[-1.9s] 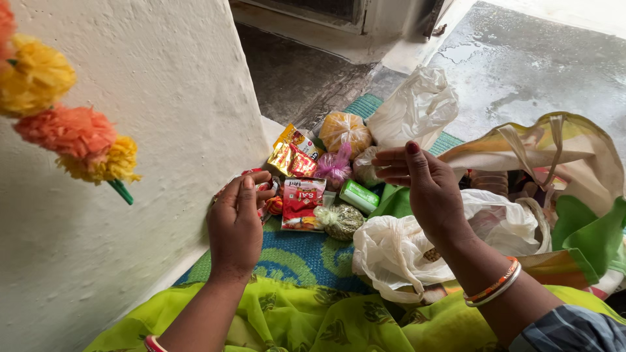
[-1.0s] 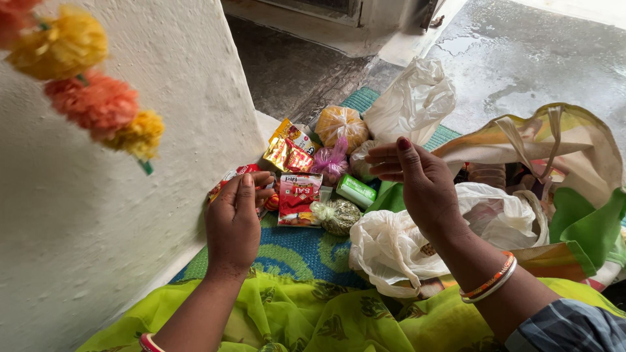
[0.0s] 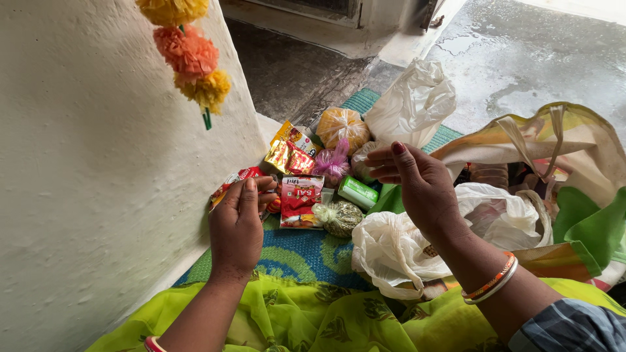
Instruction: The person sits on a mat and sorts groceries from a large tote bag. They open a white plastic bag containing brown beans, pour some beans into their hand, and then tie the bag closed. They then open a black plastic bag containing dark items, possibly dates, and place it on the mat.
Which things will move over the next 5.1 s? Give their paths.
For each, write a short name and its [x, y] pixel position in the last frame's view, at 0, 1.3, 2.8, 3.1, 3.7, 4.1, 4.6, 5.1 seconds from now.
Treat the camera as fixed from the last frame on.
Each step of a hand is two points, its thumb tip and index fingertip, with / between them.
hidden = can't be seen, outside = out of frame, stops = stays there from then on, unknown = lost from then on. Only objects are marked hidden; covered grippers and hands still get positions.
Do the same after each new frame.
left hand: [250, 181]/[270, 181] [250, 182]/[270, 181] [323, 224]/[307, 188] [319, 250]/[301, 238] [337, 202]/[329, 171] [377, 253]/[331, 160] [382, 266]/[394, 217] [374, 242]/[347, 175]
right hand: [399, 145]/[373, 158] [393, 148]/[369, 156] [399, 173]/[412, 150] [388, 169]/[388, 161] [352, 192]/[360, 159] [326, 224]/[332, 152] [336, 232]/[308, 221] [323, 237]/[331, 180]

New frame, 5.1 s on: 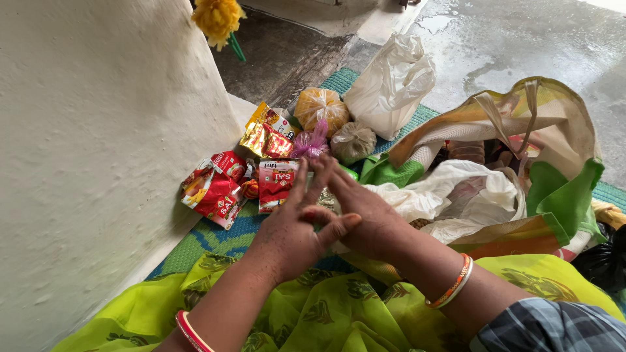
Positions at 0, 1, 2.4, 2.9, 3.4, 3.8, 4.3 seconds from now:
left hand: [358, 221]/[329, 152] [348, 203]/[333, 172] [310, 168]/[329, 147] [303, 168]/[340, 153] [332, 188]/[357, 167] [326, 184]/[321, 132] [332, 186]/[325, 137]
right hand: [307, 218]/[313, 158] [323, 190]/[319, 181] [340, 169]/[329, 157] [372, 143]/[338, 138] [374, 146]/[335, 150] [369, 148]/[340, 134] [358, 159]/[332, 136]

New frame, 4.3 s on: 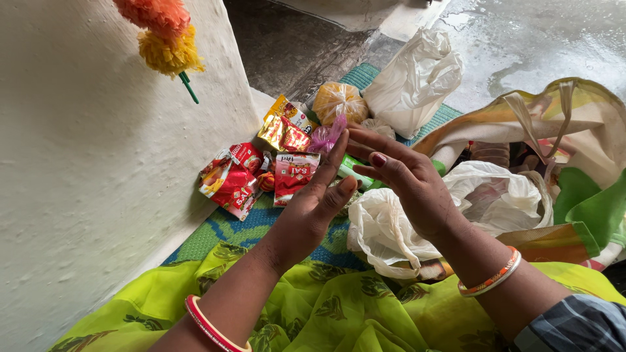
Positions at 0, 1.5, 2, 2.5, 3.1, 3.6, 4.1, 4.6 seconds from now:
white plastic bag of brown beans: [423, 238] [423, 238] [423, 238] [423, 238] [423, 238] [423, 238] [423, 238] [442, 209]
left hand: [351, 182]/[344, 131] [347, 182]/[334, 124] [348, 181]/[334, 122] [349, 186]/[333, 123] [345, 203]/[346, 155] [388, 196]/[371, 161] [430, 228]/[435, 215] [403, 219]/[401, 187]
right hand: [378, 155]/[351, 131] [364, 163]/[345, 128] [364, 161]/[345, 127] [367, 160]/[344, 128] [370, 186]/[349, 151] [411, 186]/[396, 158] [476, 173]/[470, 195] [458, 185]/[453, 169]

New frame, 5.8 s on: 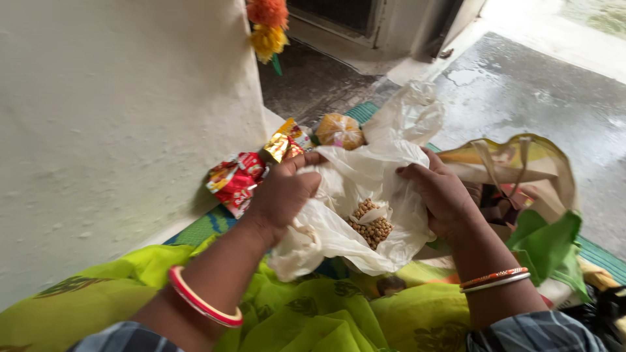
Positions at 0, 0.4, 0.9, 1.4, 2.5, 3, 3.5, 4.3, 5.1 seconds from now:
white plastic bag of brown beans: [360, 207] [297, 197] [304, 254] [297, 277] [310, 248] [311, 256] [308, 263] [310, 268] [306, 268]
left hand: [316, 183]/[329, 165] [243, 162]/[271, 144] [269, 253]/[282, 209] [292, 268]/[298, 240] [272, 231]/[278, 210] [290, 237]/[303, 221] [289, 253]/[301, 215] [268, 271]/[311, 242] [271, 254]/[294, 237]
right hand: [403, 168]/[398, 145] [353, 164]/[350, 136] [344, 220]/[355, 186] [305, 225]/[302, 204] [323, 260]/[305, 205] [319, 241]/[315, 234] [319, 249]/[314, 245] [321, 256]/[318, 254] [308, 258]/[304, 257]

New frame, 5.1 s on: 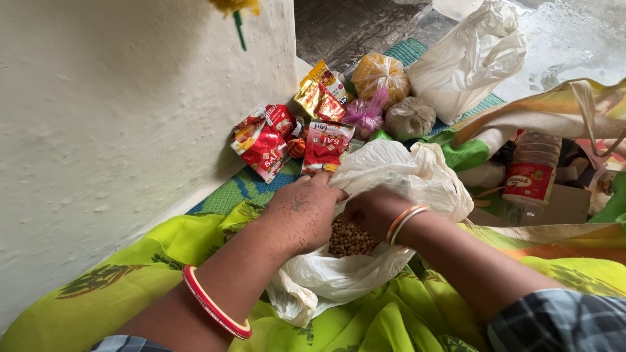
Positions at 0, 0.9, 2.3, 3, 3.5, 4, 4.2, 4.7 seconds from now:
right hand: [352, 221]/[346, 219] [367, 236]/[353, 221] [376, 253]/[360, 238] [374, 211]/[359, 209] [347, 263]/[343, 211] [369, 236]/[361, 236] [373, 221]/[365, 220] [373, 197]/[364, 200]

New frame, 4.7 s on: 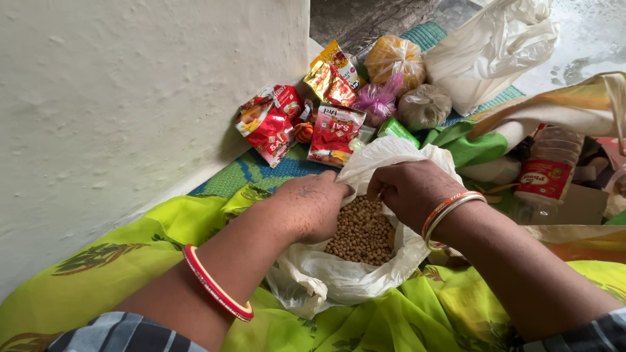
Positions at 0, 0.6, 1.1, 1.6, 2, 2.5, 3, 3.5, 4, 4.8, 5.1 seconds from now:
white plastic bag of brown beans: [362, 229] [362, 231] [365, 232] [366, 231] [365, 233] [364, 230] [364, 231] [363, 231] [365, 232] [366, 232] [380, 231]
left hand: [319, 217]/[349, 193] [324, 227]/[351, 203] [325, 225]/[356, 202] [324, 223]/[355, 200] [323, 223]/[352, 200] [321, 222]/[344, 198] [318, 224]/[336, 201] [318, 224]/[336, 200] [318, 223]/[334, 201] [327, 216]/[347, 191] [346, 207]/[366, 176]
right hand: [383, 189]/[373, 193] [387, 231]/[375, 225] [389, 225]/[387, 221] [384, 225]/[385, 221] [375, 223]/[374, 220] [355, 219]/[354, 214] [333, 221]/[331, 212] [327, 231]/[326, 224] [339, 222]/[345, 215] [367, 217]/[362, 212] [485, 179]/[483, 172]

